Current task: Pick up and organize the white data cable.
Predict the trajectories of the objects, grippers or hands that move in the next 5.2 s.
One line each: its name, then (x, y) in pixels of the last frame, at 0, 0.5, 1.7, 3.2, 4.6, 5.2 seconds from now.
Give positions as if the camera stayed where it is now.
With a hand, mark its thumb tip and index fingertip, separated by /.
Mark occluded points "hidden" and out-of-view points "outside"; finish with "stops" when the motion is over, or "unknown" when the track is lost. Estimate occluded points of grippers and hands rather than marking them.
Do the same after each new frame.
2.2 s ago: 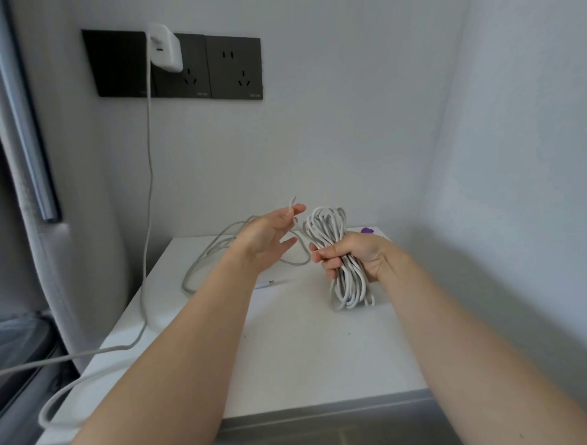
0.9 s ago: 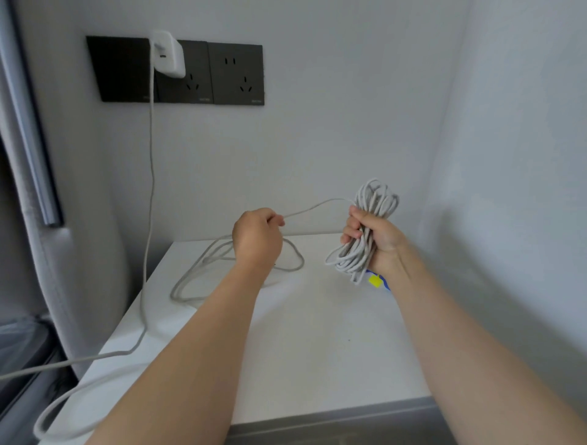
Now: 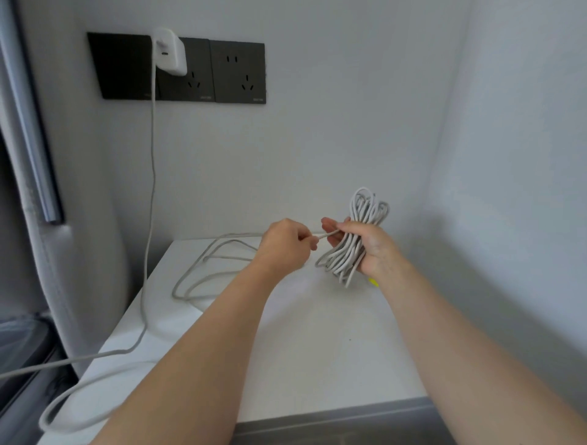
left hand: (311, 237)/(315, 248) (310, 238)/(309, 244) (318, 240)/(316, 244) (319, 257)/(315, 260) (258, 198)/(268, 208) (279, 213)/(280, 215)
right hand: (333, 227)/(345, 223) (344, 217)/(359, 218) (345, 215)/(350, 215) (345, 204)/(351, 213) (342, 213)/(358, 222) (342, 222)/(350, 225)

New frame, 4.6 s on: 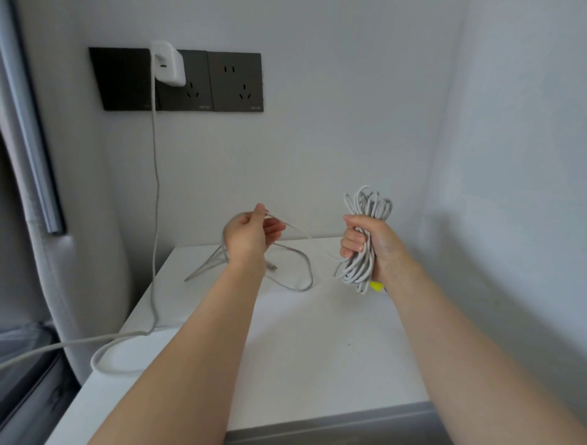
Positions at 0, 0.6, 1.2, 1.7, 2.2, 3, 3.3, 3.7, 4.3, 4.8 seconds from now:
coiled white data cable: (364, 239) (368, 243) (347, 258) (338, 256) (342, 257) (371, 242) (378, 233) (376, 231) (358, 239) (352, 242)
left hand: (259, 205)/(268, 214) (279, 219)/(281, 222) (296, 226)/(301, 225) (293, 215)/(298, 218) (304, 219)/(304, 221) (262, 205)/(273, 230) (262, 237)/(272, 221) (301, 241)/(306, 246) (306, 233)/(306, 248) (317, 244)/(318, 253)
right hand: (342, 218)/(358, 227) (342, 227)/(351, 230) (317, 257)/(318, 250) (315, 244)/(317, 253) (314, 245)/(332, 249) (342, 229)/(364, 236) (351, 217)/(367, 228) (363, 209)/(375, 221) (336, 222)/(334, 227) (328, 231)/(326, 234)

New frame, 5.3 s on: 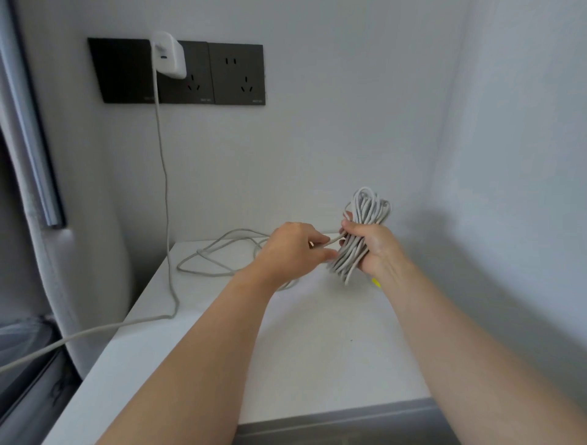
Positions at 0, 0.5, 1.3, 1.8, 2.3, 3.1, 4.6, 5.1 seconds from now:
coiled white data cable: (358, 236) (365, 231) (370, 229) (378, 224) (373, 235) (348, 253) (364, 233) (357, 232)
left hand: (336, 248)/(328, 241) (356, 269)/(325, 255) (348, 250)/(326, 242) (303, 215)/(314, 225) (294, 205)/(303, 210) (306, 216)/(312, 213) (304, 233)/(308, 230) (320, 242)/(326, 241)
right hand: (338, 225)/(342, 217) (350, 217)/(355, 220) (356, 208)/(368, 219) (364, 200)/(380, 213) (347, 220)/(363, 224) (325, 244)/(314, 241) (347, 212)/(351, 217) (340, 218)/(337, 218)

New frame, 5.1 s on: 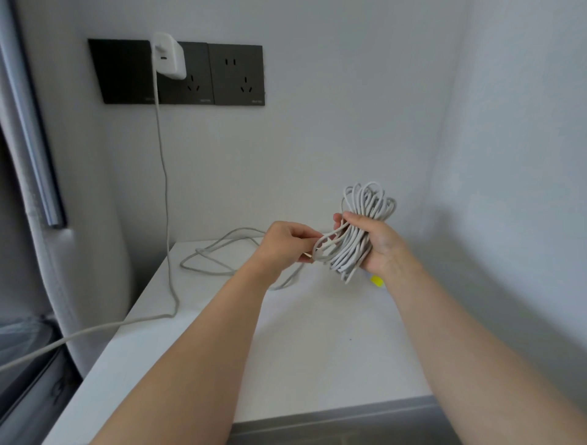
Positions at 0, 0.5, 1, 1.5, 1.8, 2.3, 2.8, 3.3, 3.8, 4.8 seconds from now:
coiled white data cable: (356, 231) (354, 229) (346, 232) (346, 233) (346, 232) (348, 230) (357, 231) (350, 245) (351, 245) (344, 247)
left hand: (319, 241)/(325, 240) (349, 268)/(341, 252) (355, 282)/(340, 269) (347, 280)/(339, 271) (349, 281)/(342, 271) (345, 275)/(340, 269) (350, 274)/(347, 272) (346, 296)/(337, 288) (360, 276)/(344, 270) (348, 282)/(346, 279)
right hand: (339, 217)/(336, 218) (333, 216)/(339, 219) (325, 214)/(327, 213) (325, 216)/(328, 212) (325, 216)/(328, 209) (328, 212)/(331, 205) (338, 212)/(337, 213) (350, 206)/(345, 190) (337, 217)/(344, 201) (343, 203)/(336, 187)

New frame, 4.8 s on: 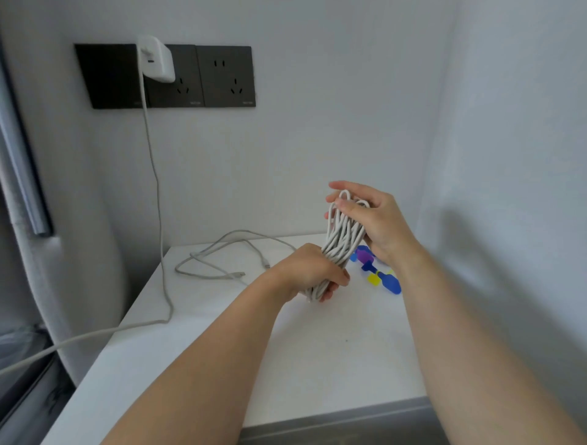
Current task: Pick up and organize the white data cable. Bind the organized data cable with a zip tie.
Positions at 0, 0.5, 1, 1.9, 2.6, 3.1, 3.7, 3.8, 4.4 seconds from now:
coiled white data cable: (338, 248) (335, 247) (337, 252) (340, 243) (309, 242) (309, 240) (303, 234) (302, 234) (292, 222)
purple cable tie: hidden hidden hidden hidden (355, 239) (347, 240) (355, 222) (352, 238) (346, 240)
purple cable tie: (364, 256) (364, 256) (364, 256) (364, 256) (364, 256) (364, 256) (334, 200) (331, 224) (316, 254)
light blue tag zip tie: (353, 257) (353, 257) (353, 257) (353, 257) (353, 257) (353, 257) (315, 183) (332, 232) (319, 260)
left hand: (343, 283)/(340, 279) (336, 279)/(342, 278) (337, 285)/(344, 285) (322, 256)/(327, 255) (294, 263)/(299, 259) (289, 260)/(296, 256) (295, 254)/(296, 256) (294, 255)/(295, 257) (312, 245)/(312, 235)
right hand: (335, 203)/(328, 187) (338, 204)/(330, 190) (337, 207)/(340, 200) (349, 201)/(353, 203) (386, 238)/(373, 238) (350, 238)/(351, 237) (352, 209)/(354, 214) (350, 225)/(349, 226) (340, 239)/(329, 239)

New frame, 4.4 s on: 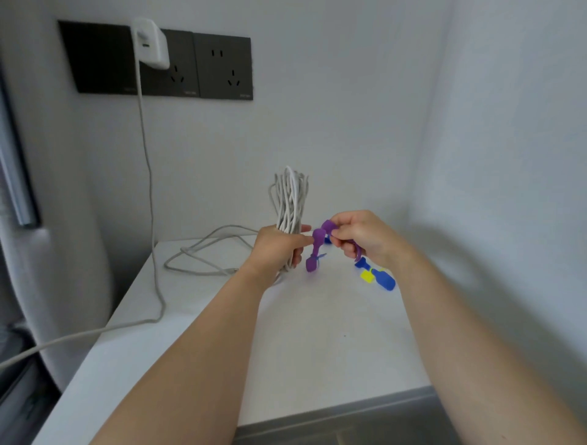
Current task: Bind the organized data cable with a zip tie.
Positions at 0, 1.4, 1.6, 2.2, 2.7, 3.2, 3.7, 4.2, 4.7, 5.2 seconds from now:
coiled white data cable: (289, 218) (310, 219) (331, 229) (334, 222) (341, 221) (331, 219) (322, 216) (322, 235) (326, 243) (325, 236)
purple cable tie: (343, 237) (340, 228) (313, 216) (313, 208) (316, 206) (307, 209) (300, 210) (313, 217) (322, 224) (314, 223)
purple cable tie: (316, 250) (328, 275) stops
light blue tag zip tie: (316, 257) (327, 273) stops
left hand: (309, 241)/(309, 232) (319, 254)/(323, 251) (329, 271)/(334, 266) (345, 249)/(329, 243) (351, 241)/(334, 217) (348, 236)/(326, 216) (336, 236)/(321, 226) (304, 237)/(304, 223) (326, 256)/(316, 234) (328, 253)/(310, 246)
right hand: (336, 236)/(326, 236) (337, 227)/(333, 233) (333, 226)/(334, 234) (332, 215)/(324, 212) (338, 208)/(326, 213) (329, 231)/(320, 222) (332, 244)/(324, 231) (315, 219)/(319, 212) (328, 219)/(322, 221) (324, 204)/(319, 202)

